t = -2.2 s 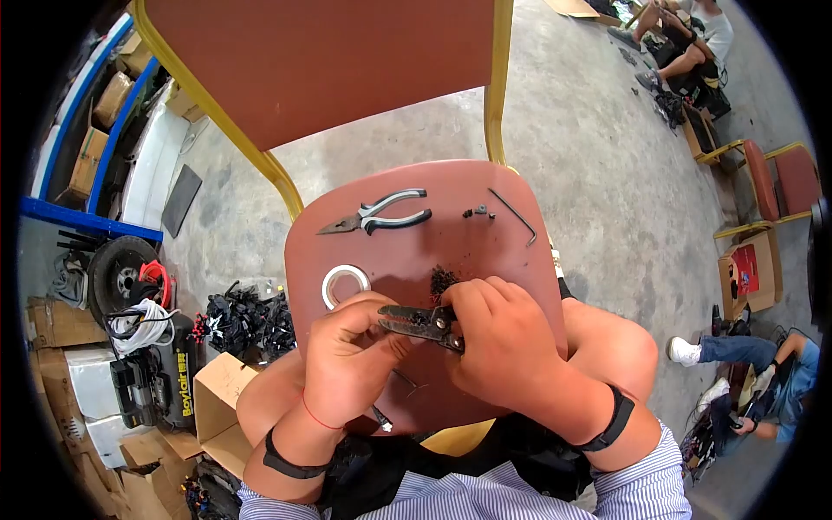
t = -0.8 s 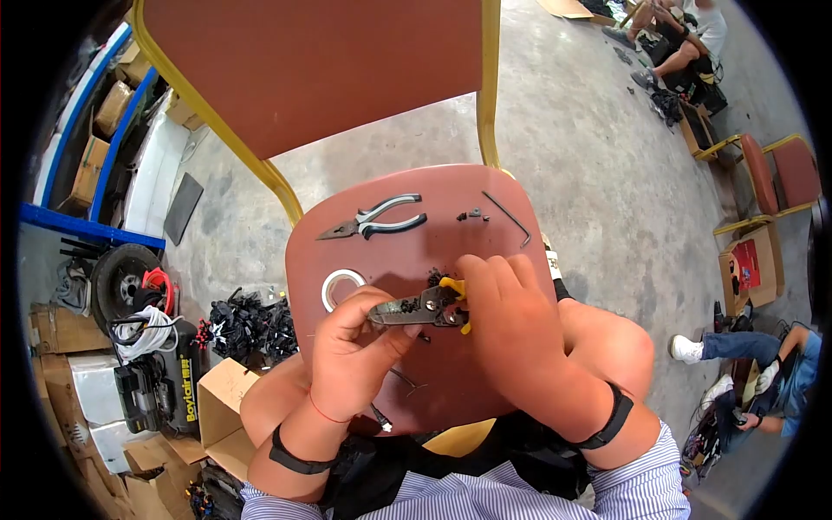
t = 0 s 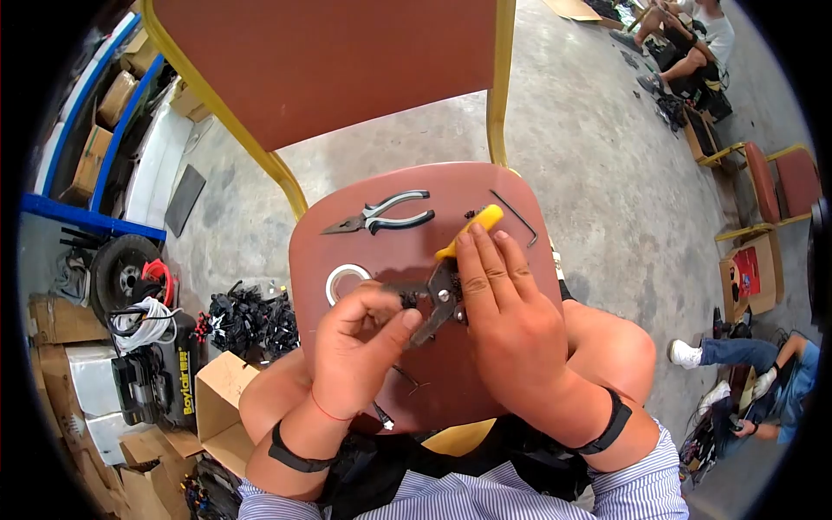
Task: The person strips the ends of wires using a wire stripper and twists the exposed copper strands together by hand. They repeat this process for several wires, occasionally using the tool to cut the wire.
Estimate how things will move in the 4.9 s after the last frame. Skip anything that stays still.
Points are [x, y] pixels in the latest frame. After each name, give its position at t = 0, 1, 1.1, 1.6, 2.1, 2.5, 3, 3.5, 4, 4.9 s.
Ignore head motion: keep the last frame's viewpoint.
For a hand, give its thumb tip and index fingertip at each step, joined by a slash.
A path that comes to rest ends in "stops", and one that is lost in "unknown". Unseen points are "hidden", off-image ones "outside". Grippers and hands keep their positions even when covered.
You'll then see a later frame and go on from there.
yellow-handled wire stripper: [446, 282] [531, 248] [513, 273] [497, 263] [501, 272] [490, 261] [474, 274] [500, 266] [506, 268] [446, 299]
small black connector with short wires: [408, 300] [409, 289] [406, 287] [423, 300] [431, 304] [440, 295] [419, 309] [437, 314] [439, 309] hidden
left hand: [418, 320]/[406, 308] [398, 299]/[414, 299] [394, 294]/[412, 298] [415, 308]/[421, 306] [424, 315]/[420, 300] [433, 320]/[439, 290] [397, 322]/[410, 305] [430, 324]/[431, 309] [421, 322]/[431, 296] [393, 296]/[410, 299]
right hand: [474, 297]/[475, 236] [521, 282]/[478, 232] [491, 308]/[445, 261] [439, 311]/[441, 272] [440, 311]/[440, 274] [440, 304]/[436, 273] [425, 304]/[431, 283] [446, 307]/[444, 288] [447, 288]/[449, 281] [478, 318]/[463, 247]

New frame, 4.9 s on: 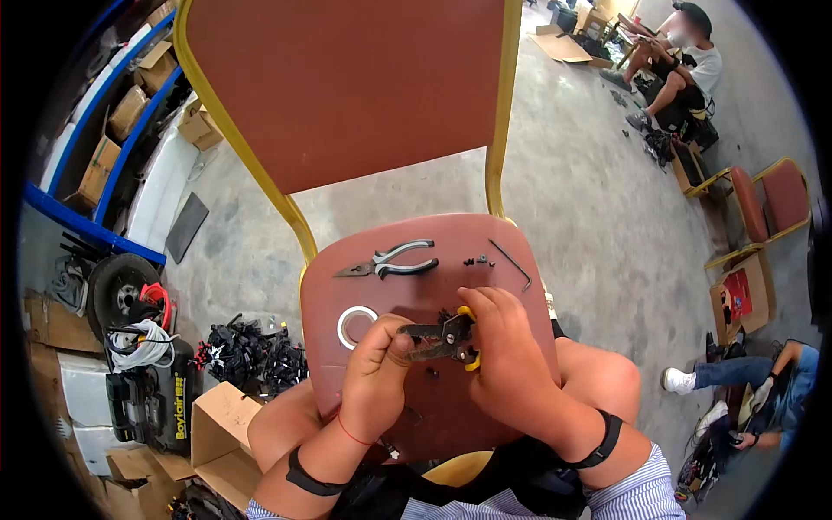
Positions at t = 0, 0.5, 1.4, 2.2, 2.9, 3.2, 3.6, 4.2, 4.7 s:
yellow-handled wire stripper: [452, 338] [446, 343] [441, 352] [433, 355] [432, 374] [432, 376] [434, 357] [441, 357] [443, 355]
left hand: [409, 335]/[422, 338] [412, 343]/[424, 343] [416, 352]/[424, 362] [410, 351]/[417, 357] [411, 382]/[409, 374] [413, 380]/[413, 379] [414, 361]/[421, 364] [421, 357]/[424, 357] [418, 363]/[413, 355]
right hand: [480, 354]/[468, 293] [473, 357]/[456, 292] [457, 360]/[447, 298] [453, 366]/[449, 308] [448, 376]/[451, 344] [447, 373]/[457, 353] [458, 354]/[452, 315] [472, 363]/[454, 314] [475, 369]/[461, 305]

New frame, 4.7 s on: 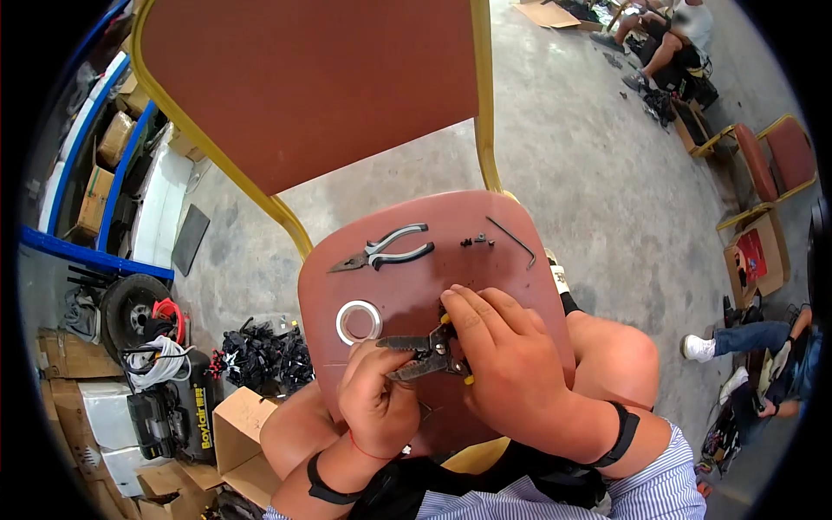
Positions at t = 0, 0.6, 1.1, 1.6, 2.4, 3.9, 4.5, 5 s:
yellow-handled wire stripper: [438, 350] [440, 346] [436, 348] [440, 350] [448, 343] [562, 234] [573, 213] [579, 218]
small black connector with short wires: hidden hidden hidden hidden hidden [436, 309] [463, 244] [462, 243]
left hand: [413, 359]/[406, 352] [412, 355]/[404, 347] [402, 355]/[400, 354] [409, 354]/[405, 358] [427, 357]/[419, 354] [437, 320]/[431, 310] [465, 255]/[456, 254] [450, 245]/[444, 242]
right hand: [476, 360]/[451, 295] [472, 360]/[452, 297] [459, 352]/[460, 324] [461, 351]/[472, 343] [478, 339]/[449, 288] [549, 246]/[541, 225] [574, 239]/[567, 212] [584, 246]/[576, 217]

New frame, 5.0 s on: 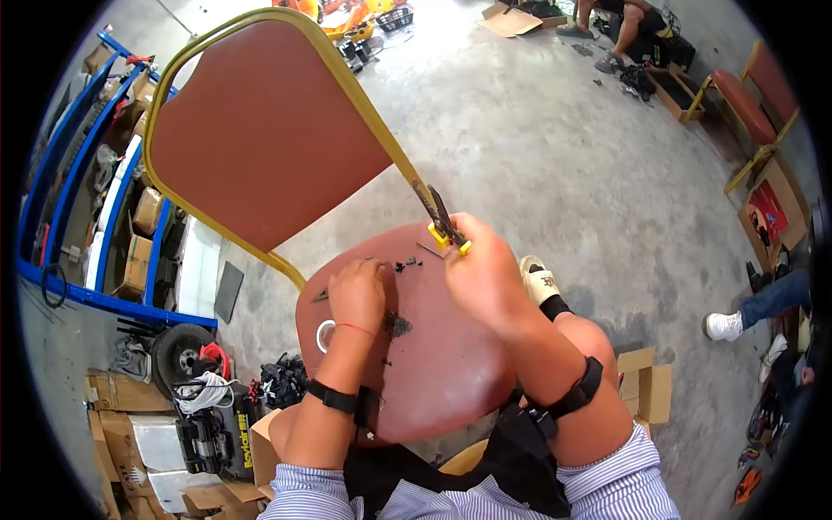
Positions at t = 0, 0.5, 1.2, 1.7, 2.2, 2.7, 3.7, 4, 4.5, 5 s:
yellow-handled wire stripper: [446, 229] [424, 254] [417, 260] [384, 284] [368, 306] [373, 311] [377, 314] [356, 351] [365, 342] [370, 315]
small black connector with short wires: [387, 361] [387, 361] [385, 361] [358, 318] [353, 326] [355, 327] stops
left hand: [380, 269]/[377, 268] [342, 328]/[341, 325] [381, 366]/[381, 359] [351, 326]/[345, 315] [340, 330]/[336, 320] [345, 333]/[341, 320] [344, 334]/[351, 326] [339, 333]/[351, 329] [342, 340]/[343, 335] [344, 341]/[341, 327]
right hand: [454, 250]/[445, 228] [421, 274]/[423, 263] [414, 281]/[412, 273] [371, 304]/[379, 290] [348, 328]/[349, 307] [354, 325]/[351, 309] [353, 334]/[359, 318] [362, 347]/[342, 323] [371, 346]/[347, 324] [357, 329]/[353, 316]

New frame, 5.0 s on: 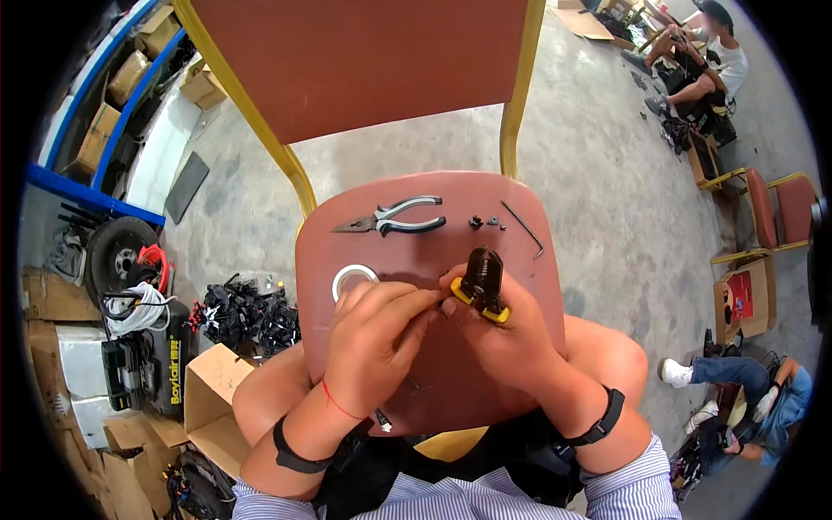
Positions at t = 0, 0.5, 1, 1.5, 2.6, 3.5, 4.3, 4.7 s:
yellow-handled wire stripper: [481, 289] [469, 293] [471, 296] [475, 292] [450, 307] [450, 310] [453, 329] [450, 316]
small black connector with short wires: [441, 300] [438, 316] [438, 323] [435, 325] hidden hidden hidden hidden
left hand: [421, 315]/[429, 295] [427, 332]/[430, 307] [433, 339]/[434, 314] [435, 338]/[433, 324] [419, 312]/[429, 303] [423, 320]/[427, 306] [426, 336]/[431, 323] [426, 328]/[426, 315]
right hand: [452, 304]/[449, 282] [448, 313]/[446, 276] [442, 320]/[447, 279] [442, 322]/[449, 287] [483, 328]/[464, 255] [469, 315]/[466, 262] [473, 333]/[477, 317] [472, 322]/[471, 285]

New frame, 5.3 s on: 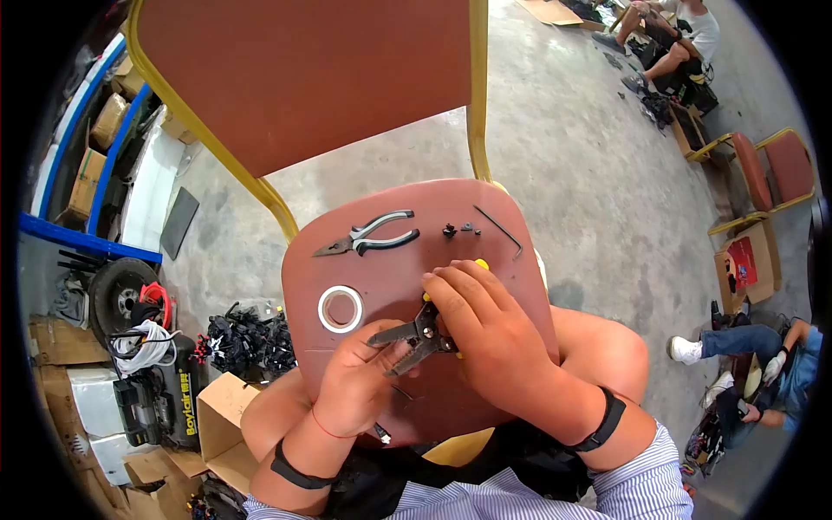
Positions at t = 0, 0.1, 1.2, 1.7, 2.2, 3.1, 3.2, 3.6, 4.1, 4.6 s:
yellow-handled wire stripper: [426, 333] [426, 334] [426, 345] [431, 350] [425, 336] [455, 305] [447, 327] [432, 357] [426, 382] [422, 392]
left hand: [400, 345]/[413, 330] [399, 346]/[413, 331] [399, 361]/[412, 345] [402, 361]/[413, 347] [401, 342]/[398, 338] [374, 314]/[367, 314] [392, 317]/[387, 316] [407, 330]/[414, 319] [397, 360]/[412, 347] [395, 376]/[406, 367]
right hand: [450, 325]/[436, 280] [446, 328]/[433, 282] [453, 339]/[432, 300] [447, 337]/[456, 326] [460, 354]/[444, 317] [439, 330]/[451, 319] [432, 350]/[439, 335] [419, 395]/[415, 384] [418, 426]/[415, 422] [420, 429]/[404, 425]

